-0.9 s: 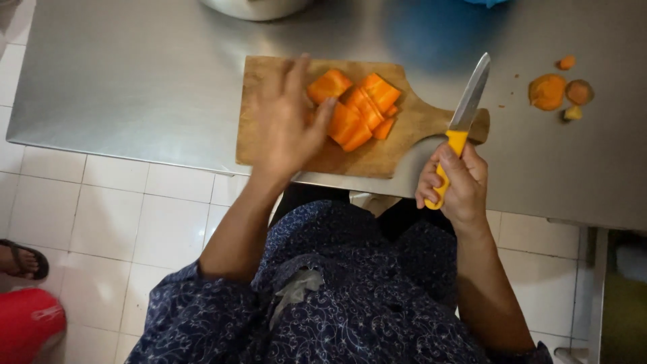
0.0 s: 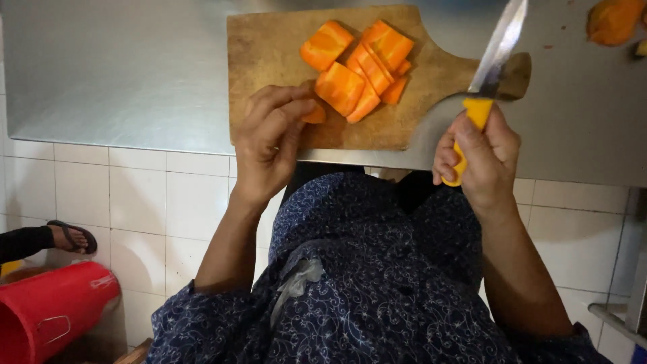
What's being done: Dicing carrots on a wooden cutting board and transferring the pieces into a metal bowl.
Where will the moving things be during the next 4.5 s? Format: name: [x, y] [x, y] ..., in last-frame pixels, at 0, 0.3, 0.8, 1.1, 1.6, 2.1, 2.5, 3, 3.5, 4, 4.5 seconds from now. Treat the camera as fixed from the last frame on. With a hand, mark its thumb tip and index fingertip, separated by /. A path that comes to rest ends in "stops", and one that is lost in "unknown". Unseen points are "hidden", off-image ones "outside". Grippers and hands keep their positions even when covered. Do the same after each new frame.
knife with yellow handle: [482, 93] [386, 140] [364, 146] [356, 149] [353, 151] [347, 141] [350, 143] [358, 140] [358, 158] [353, 164] [352, 163]
half-round carrot chunk: [312, 112] [311, 116] [323, 122] [315, 122] [335, 135] [319, 130] [325, 126] [327, 124] [324, 122] stops
left hand: [304, 113]/[319, 106] [296, 118]/[301, 104] [320, 132]/[332, 121] [320, 129]/[331, 122] [328, 130]/[321, 116] [316, 126]/[303, 108] [322, 125]/[305, 111] stops
right hand: [463, 121]/[453, 133] [387, 172]/[397, 172] [366, 172]/[380, 180] [359, 167]/[368, 178] [355, 170]/[367, 176] [350, 164]/[361, 169] [357, 166]/[369, 174] [362, 163]/[381, 168] [366, 190]/[387, 188] [361, 191]/[385, 193] [360, 189]/[386, 188]

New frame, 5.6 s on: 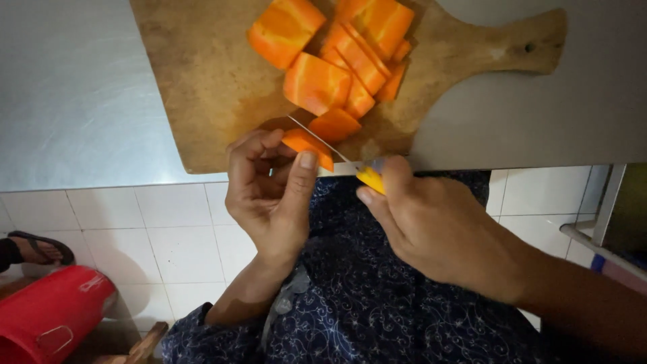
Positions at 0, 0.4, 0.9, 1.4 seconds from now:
knife with yellow handle: [350, 163] [352, 178] [352, 164] [357, 180]
right hand: [359, 200]/[391, 199] [366, 215]/[396, 208] [358, 192]/[386, 191] [372, 218]/[392, 207]

